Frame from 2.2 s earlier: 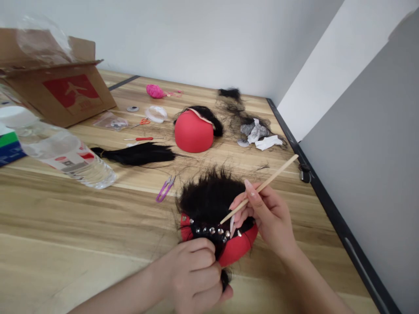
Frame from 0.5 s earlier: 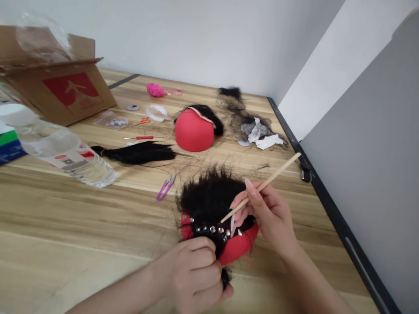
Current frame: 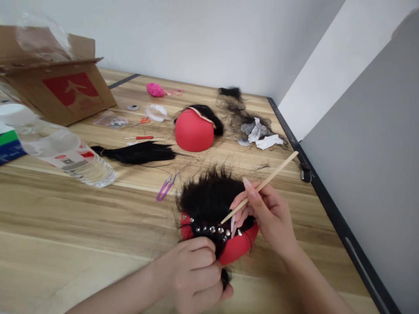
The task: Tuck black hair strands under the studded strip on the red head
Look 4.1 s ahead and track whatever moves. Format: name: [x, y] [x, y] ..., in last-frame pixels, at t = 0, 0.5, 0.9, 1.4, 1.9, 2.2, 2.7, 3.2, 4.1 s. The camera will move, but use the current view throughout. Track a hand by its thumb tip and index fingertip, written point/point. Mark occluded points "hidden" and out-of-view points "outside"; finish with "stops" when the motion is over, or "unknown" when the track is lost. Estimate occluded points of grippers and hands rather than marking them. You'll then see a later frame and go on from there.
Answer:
left hand: [229, 282]/[209, 287] [229, 283]/[209, 286] [229, 283]/[209, 286] [229, 284]/[210, 286] [227, 287]/[209, 288] [230, 291]/[207, 293] [228, 287]/[208, 289] [227, 286]/[208, 287] [224, 272]/[211, 287]

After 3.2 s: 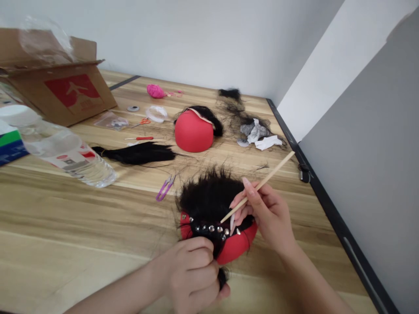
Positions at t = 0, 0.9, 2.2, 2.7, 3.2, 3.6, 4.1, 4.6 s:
wooden stick: [257, 188] [257, 186] [266, 192] [268, 196] [271, 198] [273, 202] [306, 239] [263, 275]
thin lock of black hair: [221, 272] [219, 262] [220, 270] stops
left hand: [226, 283]/[207, 285] [222, 269]/[210, 285] [226, 278]/[209, 285] [227, 286]/[207, 286] [227, 286]/[206, 286] [226, 284]/[206, 286] [226, 285]/[207, 286] [224, 282]/[206, 284]
right hand: [245, 187]/[242, 195] [243, 188]/[240, 197] [256, 189]/[251, 204] [264, 186]/[258, 213] [250, 193]/[252, 213] [248, 194]/[251, 216] [252, 238]/[241, 243] [235, 243]/[217, 235]

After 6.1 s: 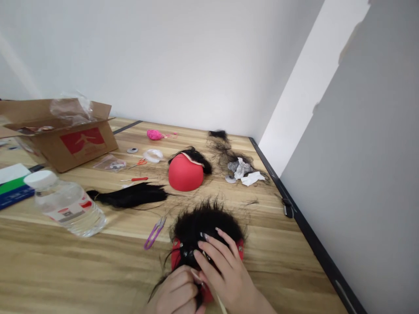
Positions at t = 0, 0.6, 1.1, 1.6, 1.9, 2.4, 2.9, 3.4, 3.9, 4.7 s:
wooden stick: [219, 299] [233, 313] [233, 311] [229, 310] [232, 313] [233, 311] [261, 307] outside [261, 310] [229, 239]
thin lock of black hair: [199, 295] [199, 297] [202, 298] [205, 300] [207, 302] [189, 292] [186, 284] [201, 310] outside [202, 300]
red head form with black hair and studded strip: [207, 251] [207, 251] [207, 251] [207, 251] [207, 251] [207, 251] [207, 254] [214, 258] [213, 259] [212, 265]
left hand: [199, 297]/outside [202, 304]/outside [204, 308]/outside [209, 312]/outside [211, 312]/outside [185, 302]/outside [186, 284]/[186, 307] outside outside outside
right hand: [204, 268]/[195, 257] [207, 267]/[199, 260] [209, 268]/[198, 262] [208, 270]/[196, 262] [208, 269]/[197, 263] [211, 267]/[203, 250] [224, 274]/[213, 265] [235, 280]/[226, 273] [234, 273]/[225, 266] [199, 241]/[195, 230]

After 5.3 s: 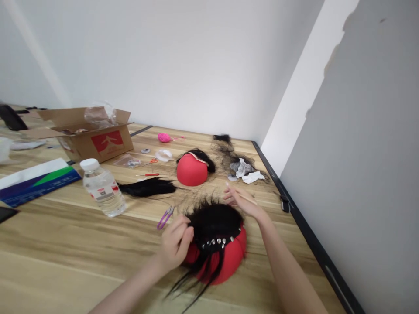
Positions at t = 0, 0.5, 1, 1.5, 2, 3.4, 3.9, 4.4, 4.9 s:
wooden stick: [243, 195] [305, 240] [259, 223] [279, 220] [258, 222] [224, 213] [223, 215] [246, 217] [260, 216]
thin lock of black hair: [192, 229] [219, 176] [231, 195] [227, 176] [231, 184] [224, 177] [223, 173] [202, 182] [221, 174]
left hand: [188, 229]/[190, 243] [220, 178]/[225, 189] [230, 192]/[234, 205] [209, 176]/[209, 188] [230, 177]/[224, 199] [224, 169]/[226, 183] [220, 163]/[224, 179] [205, 154]/[209, 173] [224, 165]/[220, 187]
right hand: [230, 185]/[223, 192] [258, 217]/[256, 179] [236, 204]/[224, 183] [256, 185]/[253, 182] [229, 188]/[225, 184] [220, 186]/[225, 161] [223, 182]/[217, 177] [230, 181]/[225, 178] [235, 174]/[223, 169]

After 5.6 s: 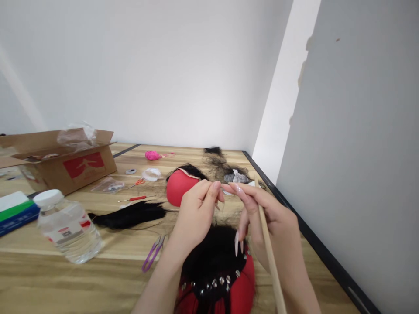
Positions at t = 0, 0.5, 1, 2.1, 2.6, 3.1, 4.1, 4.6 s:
wooden stick: [270, 250] [262, 247] [252, 248] [275, 231] [238, 241] [227, 248] [246, 223] [250, 241]
thin lock of black hair: [217, 192] [205, 211] [203, 209] [209, 172] [222, 190] [217, 195] [214, 193] [212, 203]
left hand: [220, 183]/[220, 203] [216, 176]/[220, 194] [212, 174]/[208, 195] [183, 171]/[181, 190] [213, 182]/[208, 204] [217, 182]/[214, 205] [200, 174]/[201, 196] [214, 182]/[218, 200]
right hand: [241, 196]/[226, 188] [231, 210]/[211, 205] [219, 216]/[209, 207] [250, 189]/[248, 182] [210, 211]/[215, 184] [212, 206]/[210, 190] [234, 189]/[232, 187] [217, 205]/[213, 178]

